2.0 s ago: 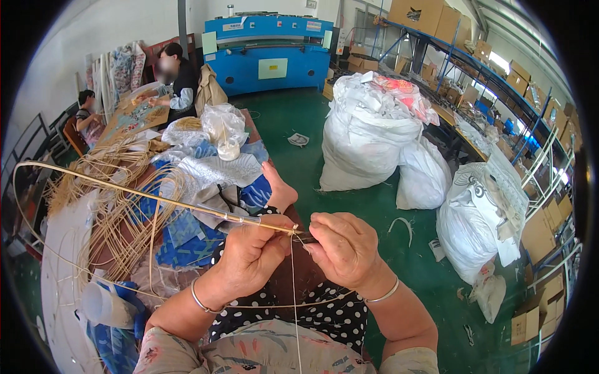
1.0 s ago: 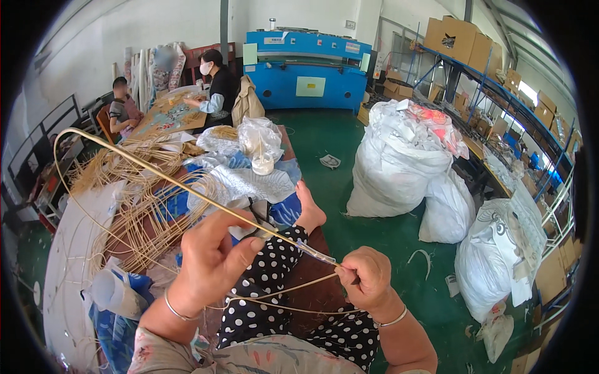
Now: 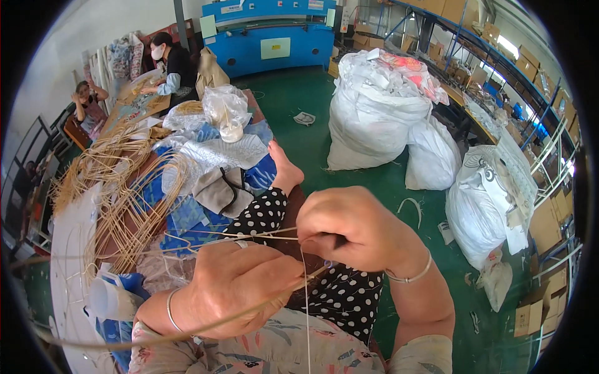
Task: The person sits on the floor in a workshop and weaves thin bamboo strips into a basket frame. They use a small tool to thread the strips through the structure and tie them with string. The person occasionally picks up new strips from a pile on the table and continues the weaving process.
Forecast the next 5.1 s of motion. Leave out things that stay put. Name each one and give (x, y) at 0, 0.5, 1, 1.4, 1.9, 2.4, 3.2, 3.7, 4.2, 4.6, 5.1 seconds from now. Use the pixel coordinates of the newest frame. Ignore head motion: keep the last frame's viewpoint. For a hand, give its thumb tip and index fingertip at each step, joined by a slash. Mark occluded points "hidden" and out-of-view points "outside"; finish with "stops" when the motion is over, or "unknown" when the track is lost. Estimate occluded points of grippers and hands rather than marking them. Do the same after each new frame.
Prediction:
bent bamboo strip frame: (285, 290) (280, 252) (284, 289) (286, 272) (300, 234) (301, 252) (299, 300) (262, 249) (234, 233) (254, 240) (252, 245)
purple-handled thread snips: (335, 240) (350, 269) (350, 280) (328, 226) (305, 353) (313, 327) (325, 287) (306, 301) (299, 306) (333, 240) (303, 234)
white string: (307, 309) (292, 303) (303, 321) (294, 322) (343, 261) (301, 325) (293, 350) (292, 304) (282, 300) (297, 306) (294, 310)
left hand: (293, 281)/(299, 264) (286, 251)/(286, 239) (291, 276)/(297, 263) (289, 277)/(284, 265) (279, 258)/(282, 239) (279, 281)/(280, 265) (280, 329)/(258, 321) (267, 237)/(267, 223) (268, 249)/(253, 221) (290, 268)/(274, 231) (285, 270)/(274, 235)
right hand: (310, 247)/(312, 239) (323, 258)/(328, 245) (310, 269)/(317, 265) (311, 222)/(312, 220) (399, 293)/(343, 338) (284, 268)/(289, 264) (303, 373)/(313, 353) (276, 231)/(282, 232) (292, 316)/(285, 314) (332, 243)/(346, 223) (305, 236)/(320, 223)

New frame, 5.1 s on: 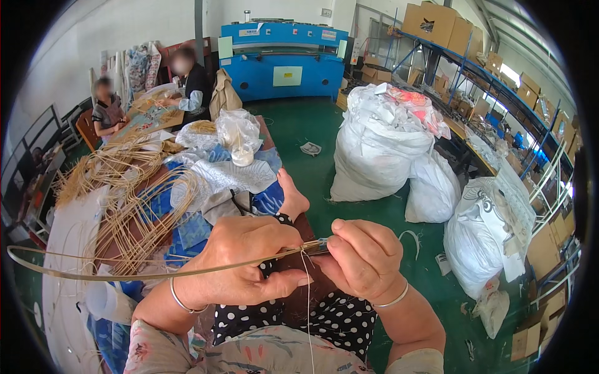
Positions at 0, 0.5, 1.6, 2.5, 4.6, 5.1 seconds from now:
bent bamboo strip frame: (276, 256) (256, 239) (330, 177) (322, 269) (302, 309) (258, 296)
purple-handled thread snips: (318, 250) (327, 242) (468, 226) hidden (323, 278) (379, 287)
white string: (309, 313) (305, 313) hidden hidden (310, 348) (270, 335)
left hand: (302, 279)/(297, 249) (309, 260)/(312, 236) (314, 192)/(319, 174) (306, 344)/(312, 334) (295, 307)/(300, 301) (253, 296)/(252, 288)
right hand: (318, 253)/(335, 241) (318, 246)/(330, 222) (474, 211)/(470, 213) outside (305, 297)/(304, 293) (349, 282)/(342, 283)

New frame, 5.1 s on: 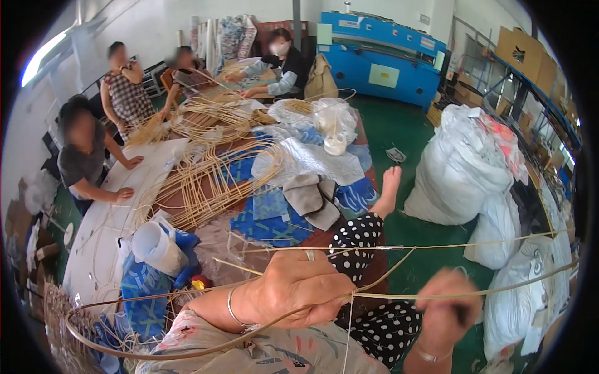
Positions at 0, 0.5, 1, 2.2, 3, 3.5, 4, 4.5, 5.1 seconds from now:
bent bamboo strip frame: (351, 295) (320, 276) (305, 260) (298, 263) (272, 246) (341, 220) (422, 329) (402, 265) (407, 335)
purple-handled thread snips: (460, 313) hidden hidden hidden (411, 349) (418, 344) hidden hidden hidden
white string: (348, 337) (337, 313) (343, 294) (337, 306) (278, 283) (303, 308) (412, 361) (375, 330) (407, 373)
left hand: (344, 294)/(350, 285) (316, 279)/(318, 271) (306, 264)/(304, 256) (298, 267)/(294, 262) (244, 250)/(241, 238) (297, 228)/(299, 216) (399, 337)/(415, 325) (384, 268)/(395, 264) (389, 338)/(398, 326)
right hand: (438, 302)/(429, 301) outside outside (373, 372)/(363, 368) outside (384, 349)/(397, 339) outside (390, 269)/(390, 269) outside

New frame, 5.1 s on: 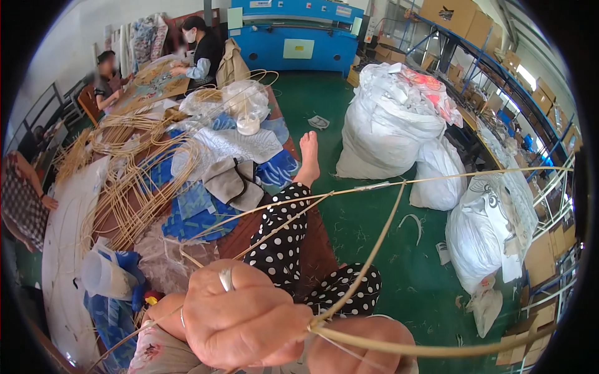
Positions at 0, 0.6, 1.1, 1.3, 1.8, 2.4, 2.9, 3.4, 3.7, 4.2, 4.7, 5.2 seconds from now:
bent bamboo strip frame: (323, 316) (309, 233) (309, 243) (300, 239) (310, 175) (309, 173) (281, 211) (363, 248) (364, 255) (319, 304) (316, 290) (310, 294)
purple-handled thread snips: hidden hidden (336, 247) (322, 241) (383, 203) (405, 223) (396, 230) (411, 306) (413, 361) (422, 278) (347, 311) (338, 300)
white string: (351, 353) (307, 314) (304, 315) (304, 314) hidden hidden hidden hidden hidden (309, 336) (305, 333) (297, 328)
left hand: (305, 321)/(303, 309) (300, 240)/(303, 233) (310, 270)/(306, 244) (313, 264)/(309, 241) (311, 218)/(306, 205) (271, 189)/(265, 168) (298, 227)/(298, 218) (295, 321)/(305, 310) (298, 340)/(314, 332) (305, 317)/(300, 296) (302, 300)/(298, 283) (296, 309)/(289, 289)
right hand: (309, 372)/(312, 360) (307, 242)/(312, 232) (332, 247)/(357, 231) (325, 241)/(345, 221) (391, 157)/(391, 160) (428, 194)/(415, 197) (415, 198)/(403, 205) (378, 326)/(353, 310) outside/(363, 371) (390, 275)/(401, 255) (300, 313)/(306, 293) (315, 306)/(310, 284)

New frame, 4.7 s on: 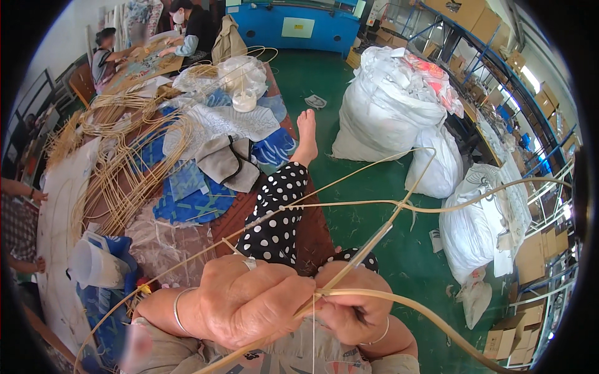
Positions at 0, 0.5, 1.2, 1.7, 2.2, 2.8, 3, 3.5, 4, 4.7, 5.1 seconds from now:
bent bamboo strip frame: (326, 290) (321, 295) (315, 297) (309, 225) (369, 303) (331, 234) (322, 225) (349, 308) (360, 316) (324, 241) (326, 254)
purple-handled thread snips: (358, 311) (348, 299) (335, 283) (338, 329) (342, 320) (347, 307) (348, 303) (389, 301) (385, 284) (379, 261) (347, 258)
white string: (314, 337) (304, 330) (312, 341) (307, 313) (363, 344) (331, 309) (325, 310) (355, 340) (359, 346) (333, 312) (336, 320)
left hand: (309, 299)/(307, 283) (303, 311)/(298, 291) (308, 314)/(307, 290) (300, 252)/(300, 235) (352, 328)/(354, 298) (319, 248)/(318, 234) (317, 240)/(314, 228) (343, 326)/(333, 307) (338, 327)/(340, 307) (323, 271)/(321, 246) (329, 291)/(328, 257)
right hand: (307, 312)/(315, 293) (321, 304)/(316, 280) (300, 299)/(299, 286) (304, 338)/(303, 328) outside/(360, 365) (320, 244)/(326, 246) (320, 298)/(325, 292) (335, 370)/(357, 352) (344, 317)/(352, 304) (351, 280)/(380, 248) (348, 266)/(364, 248)

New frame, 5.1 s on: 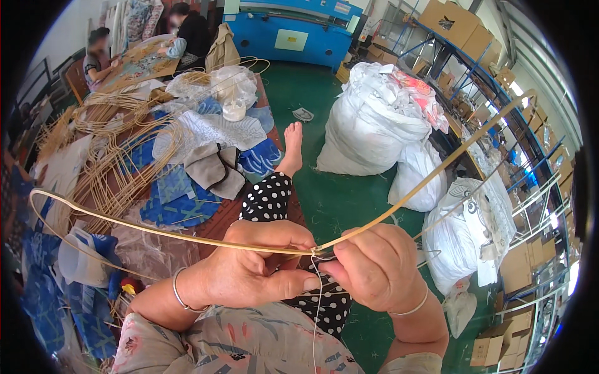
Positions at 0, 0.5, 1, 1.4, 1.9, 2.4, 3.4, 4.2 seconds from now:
bent bamboo strip frame: (309, 252) (304, 241) (301, 237) (299, 238) (280, 210) (311, 68) (223, 157) (226, 188)
purple-handled thread snips: (328, 255) (313, 243) (311, 244) (312, 242) (374, 203) (407, 180) (355, 155) (330, 193)
white string: (317, 313) (309, 310) (311, 307) (290, 328) hidden hidden hidden hidden
left hand: (311, 285)/(311, 254) (311, 274)/(309, 246) (299, 272)/(301, 241) (302, 265)/(300, 241) (278, 213)/(281, 211) (225, 232)/(216, 218) (201, 231)/(209, 227) (215, 258)/(224, 256)
right hand: (329, 264)/(343, 246) (318, 245)/(328, 233) (319, 248)/(325, 235) (325, 251)/(339, 235) (367, 233)/(366, 230) (423, 151)/(417, 153) (349, 139)/(350, 131) (326, 190)/(324, 190)

